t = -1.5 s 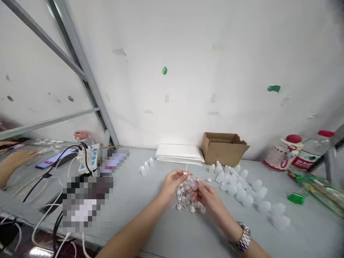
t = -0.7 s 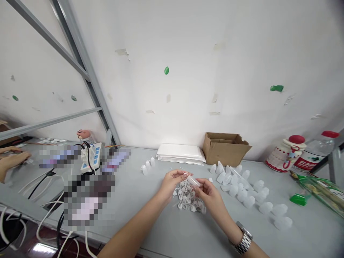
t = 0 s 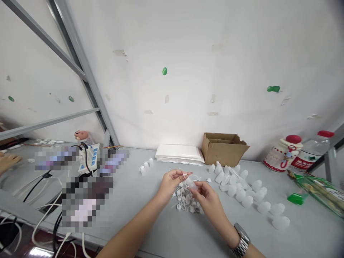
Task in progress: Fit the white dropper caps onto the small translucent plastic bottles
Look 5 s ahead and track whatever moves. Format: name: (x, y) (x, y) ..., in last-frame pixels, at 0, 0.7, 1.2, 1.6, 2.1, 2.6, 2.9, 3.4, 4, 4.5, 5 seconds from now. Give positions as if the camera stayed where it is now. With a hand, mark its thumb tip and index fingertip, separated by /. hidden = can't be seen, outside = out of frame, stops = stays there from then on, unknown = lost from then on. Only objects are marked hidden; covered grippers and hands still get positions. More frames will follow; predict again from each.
small translucent plastic bottle: (191, 184) (195, 181) (197, 179) (194, 178) (190, 181) (190, 181) (191, 183) (190, 181) (176, 172) (181, 177) (203, 192)
white dropper cap: (185, 176) (191, 173) (193, 172) (189, 173) (184, 176) (185, 176) (184, 176) (183, 175) (169, 165) (172, 169) (193, 183)
left hand: (188, 175)/(187, 176) (188, 179)/(189, 180) (191, 183)/(190, 185) (178, 166)/(178, 165) (179, 168)/(181, 165) (180, 168)/(182, 166) (179, 170)/(182, 167) (178, 168)/(180, 165) (166, 160)/(168, 157) (168, 162)/(171, 157) (188, 177)/(195, 174)
right hand: (190, 187)/(192, 186) (199, 180)/(193, 187) (201, 179)/(199, 187) (199, 180)/(195, 184) (195, 184)/(192, 187) (195, 184)/(192, 187) (194, 186)/(191, 186) (193, 187)/(191, 184) (177, 178)/(177, 171) (185, 185)/(184, 174) (208, 204)/(208, 192)

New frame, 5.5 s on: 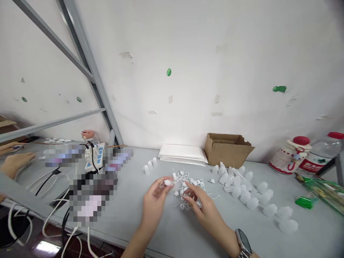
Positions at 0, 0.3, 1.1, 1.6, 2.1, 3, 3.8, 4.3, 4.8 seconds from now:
small translucent plastic bottle: (164, 186) (137, 179) (139, 173) stops
white dropper cap: (168, 183) (138, 176) (138, 170) stops
small translucent plastic bottle: hidden hidden hidden hidden (236, 191) (201, 182) (200, 179) (197, 180) (195, 181)
thin white cap tether ring: hidden hidden hidden hidden hidden (186, 180) (187, 175) (189, 174) (192, 175)
left hand: (172, 184)/(170, 179) (141, 178)/(138, 175) (140, 172)/(131, 164) (186, 171)/(184, 172) (190, 189)/(186, 185) (187, 183)/(187, 182) (185, 172)/(188, 172) (188, 173)/(190, 172) (191, 176)/(196, 174)
right hand: (187, 197)/(184, 184) (188, 198)/(183, 188) (192, 201)/(187, 191) (232, 190)/(228, 185) (235, 184)/(237, 188) (198, 180)/(199, 179) (200, 177)/(197, 177) (197, 181)/(193, 180) (194, 183)/(194, 185)

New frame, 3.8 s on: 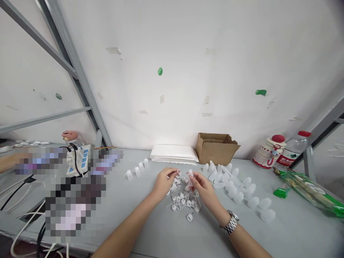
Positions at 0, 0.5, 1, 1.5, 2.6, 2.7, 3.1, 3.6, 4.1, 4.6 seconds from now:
small translucent plastic bottle: (191, 178) (188, 179) (186, 181) (187, 180) (186, 187) (186, 187) (187, 187) (186, 185) stops
thin white cap tether ring: (178, 174) (181, 174) (183, 175) (184, 175) (185, 176) (185, 176) (185, 171) (182, 169) (179, 171) (179, 169)
left hand: (177, 172)/(179, 171) (179, 172)/(182, 172) (182, 176)/(187, 173) (184, 176)/(185, 167) (183, 181)/(191, 180) (183, 181)/(191, 180) (183, 179)/(195, 179) (183, 176)/(192, 178) (182, 173)/(187, 179) (184, 173)/(188, 177)
right hand: (191, 176)/(189, 176) (188, 180)/(185, 179) (186, 182)/(185, 184) (185, 183)/(186, 183) (187, 185)/(187, 196) (188, 184)/(187, 195) (188, 186)/(186, 194) (189, 184)/(185, 190) (186, 186)/(182, 187) (189, 184)/(186, 191)

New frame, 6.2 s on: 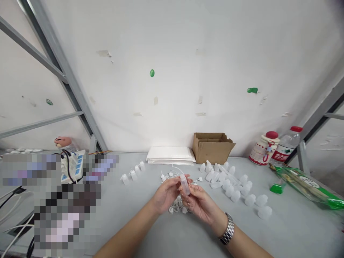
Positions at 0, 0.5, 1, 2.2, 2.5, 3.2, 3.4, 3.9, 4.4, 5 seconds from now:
small translucent plastic bottle: (185, 185) (183, 189) (181, 192) (184, 185) (189, 174) (189, 174) (188, 174) (185, 176) stops
thin white cap tether ring: (179, 169) (177, 172) (177, 180) (177, 173) (183, 165) (184, 164) (183, 164) (181, 168) stops
left hand: (179, 179)/(188, 176) (178, 181)/(187, 182) (178, 184)/(185, 187) (182, 180)/(185, 180) (172, 168)/(174, 164) (176, 184)/(177, 183) (174, 177)/(175, 176) (177, 182)/(176, 182) (176, 180)/(175, 176) (178, 181)/(179, 178)
right hand: (188, 187)/(187, 193) (185, 190)/(186, 197) (183, 191)/(181, 202) (185, 186)/(183, 189) (192, 178)/(189, 181) (193, 177)/(190, 179) (192, 178)/(189, 180) stops

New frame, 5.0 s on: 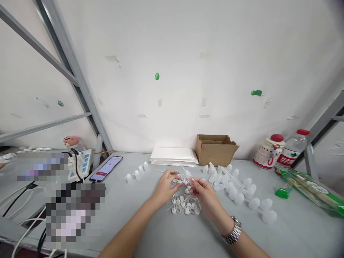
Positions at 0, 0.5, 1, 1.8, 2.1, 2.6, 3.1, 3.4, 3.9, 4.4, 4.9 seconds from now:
small translucent plastic bottle: (189, 176) (190, 175) (191, 175) (188, 182) (188, 183) (187, 183) (186, 183) (188, 182) (186, 183) (186, 181) (189, 179)
thin white cap tether ring: (184, 168) (186, 168) (187, 168) (180, 171) (178, 170) (175, 173) (176, 174) hidden hidden hidden hidden
white dropper cap: (178, 178) hidden hidden (182, 175) (181, 175) (182, 177) (182, 177) (184, 174) (182, 177) (182, 175) (185, 172)
right hand: (192, 179)/(189, 182) (194, 179)/(191, 182) (194, 178)/(192, 182) (191, 180)/(188, 189) (189, 182)/(187, 185) (188, 187)/(187, 183) (189, 182)/(186, 191) (192, 183)/(189, 189) (186, 184)/(187, 185) (190, 180)/(185, 189) (193, 178)/(188, 188)

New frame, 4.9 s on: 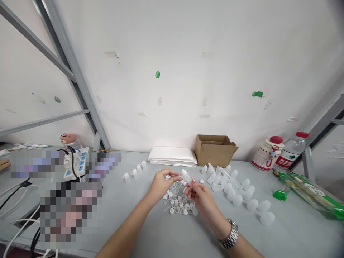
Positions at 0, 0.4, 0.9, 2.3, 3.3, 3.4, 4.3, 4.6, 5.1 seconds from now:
small translucent plastic bottle: (188, 179) (190, 180) (190, 184) (185, 189) (180, 192) (180, 192) (185, 183) stops
white dropper cap: (184, 173) (185, 173) (183, 176) (182, 183) (175, 187) (175, 187) (181, 178) stops
left hand: (181, 177)/(179, 175) (182, 178)/(177, 174) (183, 182)/(188, 181) (182, 178)/(185, 179) (181, 177)/(182, 171) (179, 174)/(180, 168) (176, 170)/(179, 165) stops
right hand: (193, 179)/(187, 188) (194, 177)/(188, 187) (194, 179)/(192, 195) (188, 187)/(183, 197) (181, 190)/(181, 204) (180, 190)/(180, 205) (187, 186)/(184, 193) (187, 187)/(185, 194) (187, 186)/(188, 195)

